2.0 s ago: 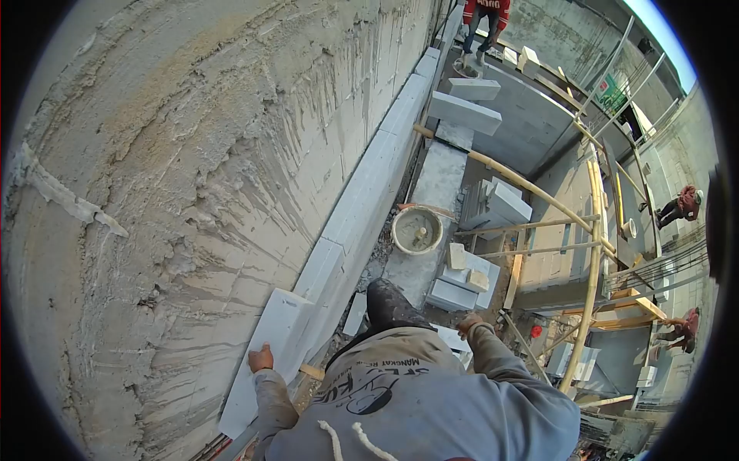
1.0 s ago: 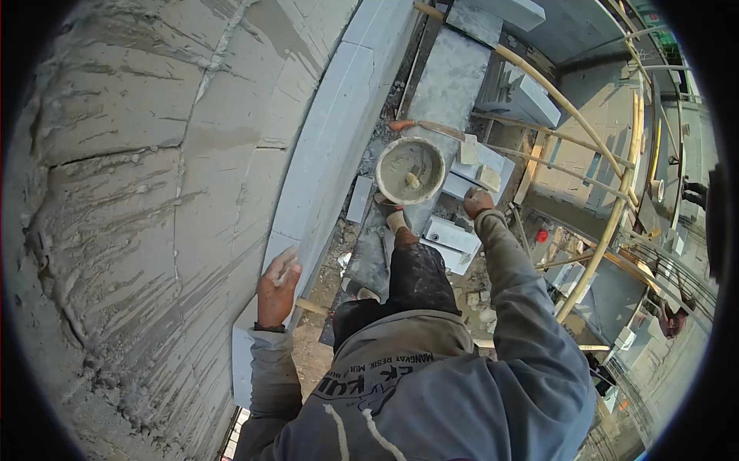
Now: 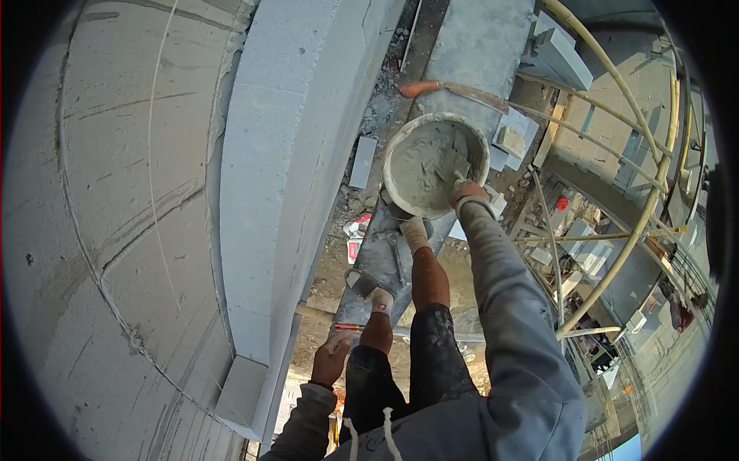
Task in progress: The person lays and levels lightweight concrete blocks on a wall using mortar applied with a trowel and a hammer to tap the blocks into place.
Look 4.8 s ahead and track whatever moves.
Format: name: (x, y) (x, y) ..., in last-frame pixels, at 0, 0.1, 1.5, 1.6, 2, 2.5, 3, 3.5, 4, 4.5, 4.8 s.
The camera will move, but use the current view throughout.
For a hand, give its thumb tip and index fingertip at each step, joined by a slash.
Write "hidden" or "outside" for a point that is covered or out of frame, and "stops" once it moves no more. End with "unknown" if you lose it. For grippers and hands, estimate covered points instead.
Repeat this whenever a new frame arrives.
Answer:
mortar trowel with wooden handle: (451, 175) (436, 173) (468, 202) (480, 214) (454, 186) (465, 201) (261, 320) (244, 356) (247, 281) (266, 163) (274, 143)
left hand: (346, 341)/(346, 332) (344, 340)/(345, 332) (334, 360)/(335, 352) (328, 366)/(329, 357) (314, 360)/(314, 353) (333, 354)/(333, 345) (320, 396)/(321, 387) (327, 407)/(327, 400) (331, 392)/(333, 384) (344, 369)/(346, 361) (345, 363)/(348, 355)
right hand: (453, 196)/(462, 188) (436, 191)/(443, 185) (470, 253)/(474, 252) (480, 268)/(484, 268) (446, 229)/(453, 226) (461, 248)/(460, 251) (332, 348)/(324, 326) (263, 345)/(250, 339) (293, 262)/(262, 256) (345, 126)/(309, 115) (362, 124)/(331, 108)

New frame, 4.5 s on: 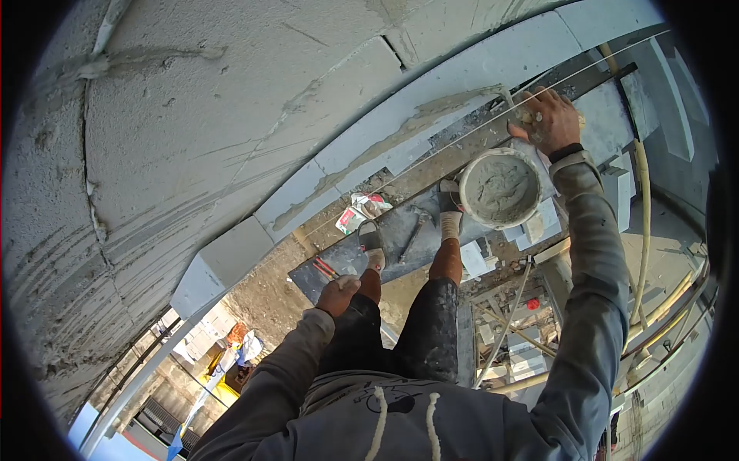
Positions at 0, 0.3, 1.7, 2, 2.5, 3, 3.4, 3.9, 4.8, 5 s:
mortar trowel with wooden handle: (473, 98) (482, 93) (377, 163) (369, 225) (430, 138) (291, 222) (303, 252) (286, 242) (483, 160) (439, 180)
left hand: (357, 282)/(356, 278) (366, 276)/(365, 273) (312, 275)/(314, 269) (312, 273)/(315, 267) (312, 280)/(315, 274) (302, 287)/(306, 281) (300, 288)/(303, 281) (306, 292)/(309, 285) (302, 281)/(303, 275) (306, 282)/(309, 278)
right hand: (529, 122)/(524, 102) (532, 127)/(531, 109) (365, 216)/(376, 214) (369, 272)/(390, 266) (434, 195)/(455, 189) (305, 264)/(315, 259) (326, 286)/(330, 282) (312, 275)/(314, 268) (485, 197)/(491, 175) (440, 226)/(438, 232)

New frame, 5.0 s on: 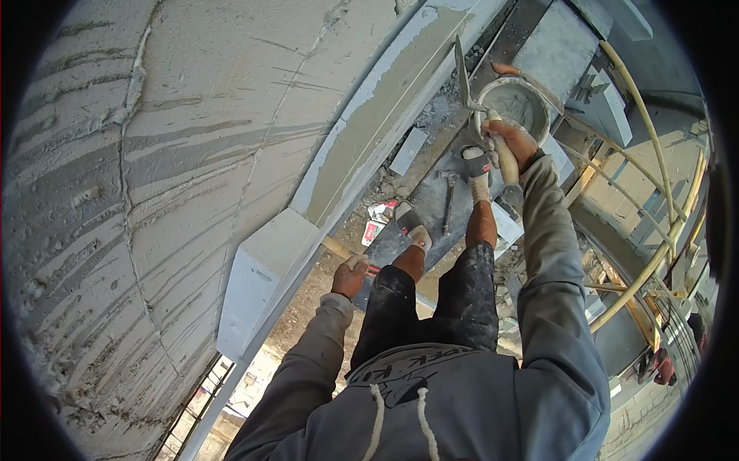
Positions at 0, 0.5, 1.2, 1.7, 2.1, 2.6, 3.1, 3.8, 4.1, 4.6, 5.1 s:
mortar trowel with wooden handle: (465, 84) (373, 203) (434, 172) (433, 123) (382, 185) (367, 229) (306, 239) (352, 230) (292, 233) (348, 283) (358, 229)
left hand: (366, 262)/(366, 259) (357, 276)/(358, 272) (351, 280)/(351, 276) (359, 278)/(358, 276) (360, 267)/(360, 264) (354, 276)/(353, 272) (328, 321)/(329, 314) (249, 294)/(251, 313) stops
right hand: (485, 125)/(485, 134) (391, 247)/(394, 248) (446, 198)/(447, 205) (449, 151)/(451, 155) (397, 216)/(400, 221) (395, 259)/(397, 262) (348, 274)/(347, 260) (359, 301)/(364, 280) (309, 291)/(315, 269) (389, 329)/(386, 311) (396, 252)/(395, 236)

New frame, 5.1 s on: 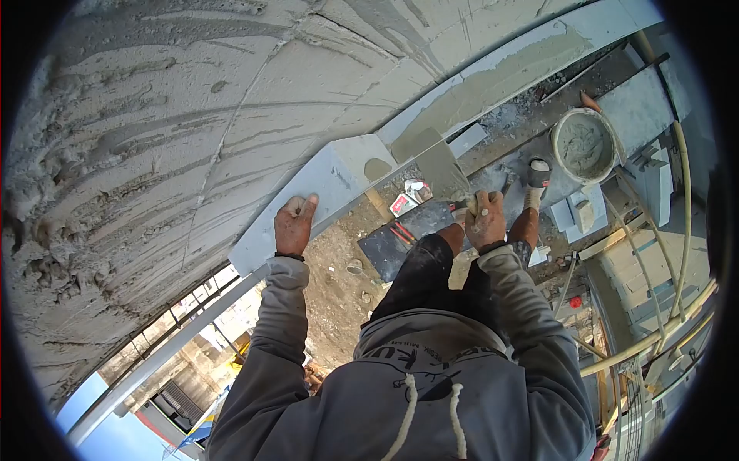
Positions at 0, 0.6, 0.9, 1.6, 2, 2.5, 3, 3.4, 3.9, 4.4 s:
mortar trowel with wooden handle: (445, 175) (407, 203) (428, 194) (591, 165) (582, 144) (579, 144) (600, 174) (599, 174) (446, 170) (382, 179)
left hand: (314, 198)/(303, 218) (314, 197)/(305, 218) (314, 197)/(304, 217) (310, 197)/(307, 215) (300, 200)/(295, 215) (293, 205)/(289, 217) (301, 198)/(296, 209) (302, 196)/(293, 209) (316, 195)/(306, 208) (315, 194)/(303, 207)
right hand: (471, 210)/(476, 195) (457, 227)/(452, 207) (469, 221)/(469, 203) (597, 201)/(604, 198) (589, 163)/(589, 165) (575, 170)/(574, 174) (582, 192)/(582, 191) (577, 187)/(576, 189) (480, 212)/(486, 195) (434, 204)/(432, 188)

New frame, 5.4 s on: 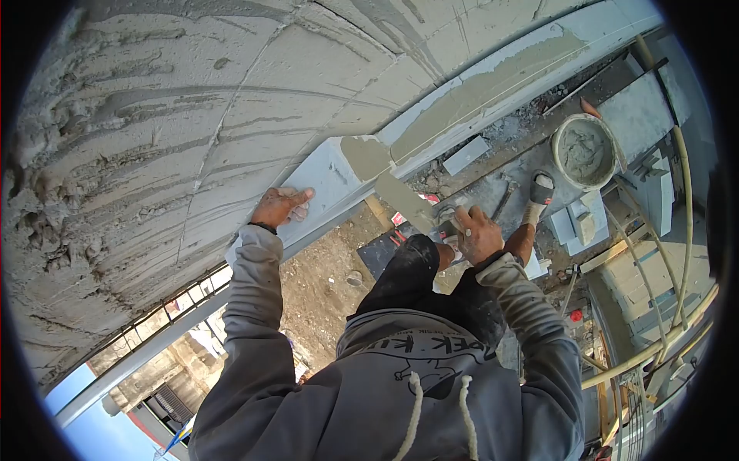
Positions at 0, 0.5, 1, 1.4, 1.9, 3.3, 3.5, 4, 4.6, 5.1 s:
mortar trowel with wooden handle: (410, 205) (410, 226) (555, 183) (419, 219) (392, 206) (396, 202) (417, 219) (392, 177) (402, 178) (451, 224)
right hand: (463, 233)/(460, 213) (452, 254)/(453, 235) (547, 215)/(554, 211) (433, 258)/(436, 261) (420, 239)/(422, 231) (425, 244)/(432, 228) (444, 263)/(452, 246) (432, 227)/(433, 209) (435, 215)/(441, 194) (474, 253)/(476, 234)

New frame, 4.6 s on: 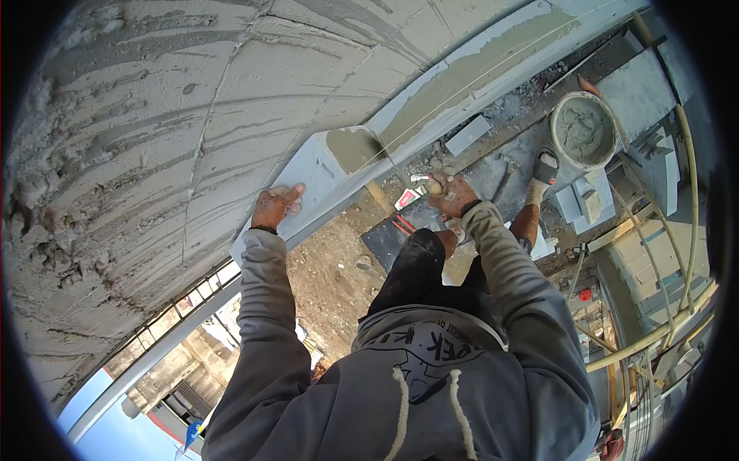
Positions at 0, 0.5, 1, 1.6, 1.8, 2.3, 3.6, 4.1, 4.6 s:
mortar trowel with wooden handle: (395, 165) (445, 210) (563, 157) (577, 141) stops
left hand: (304, 186)/(296, 202) (302, 185)/(295, 202) (275, 226)/(280, 245) (557, 140)/(546, 145) (529, 132)/(517, 138) (567, 138)/(554, 148) (674, 68)/(670, 72) (657, 59)/(655, 65) (646, 60)/(642, 66)
right hand: (428, 200)/(435, 179) (467, 239)/(469, 219) (562, 179)/(558, 181) (614, 180)/(611, 188) (646, 187)/(643, 193) (672, 213)/(667, 217) unknown

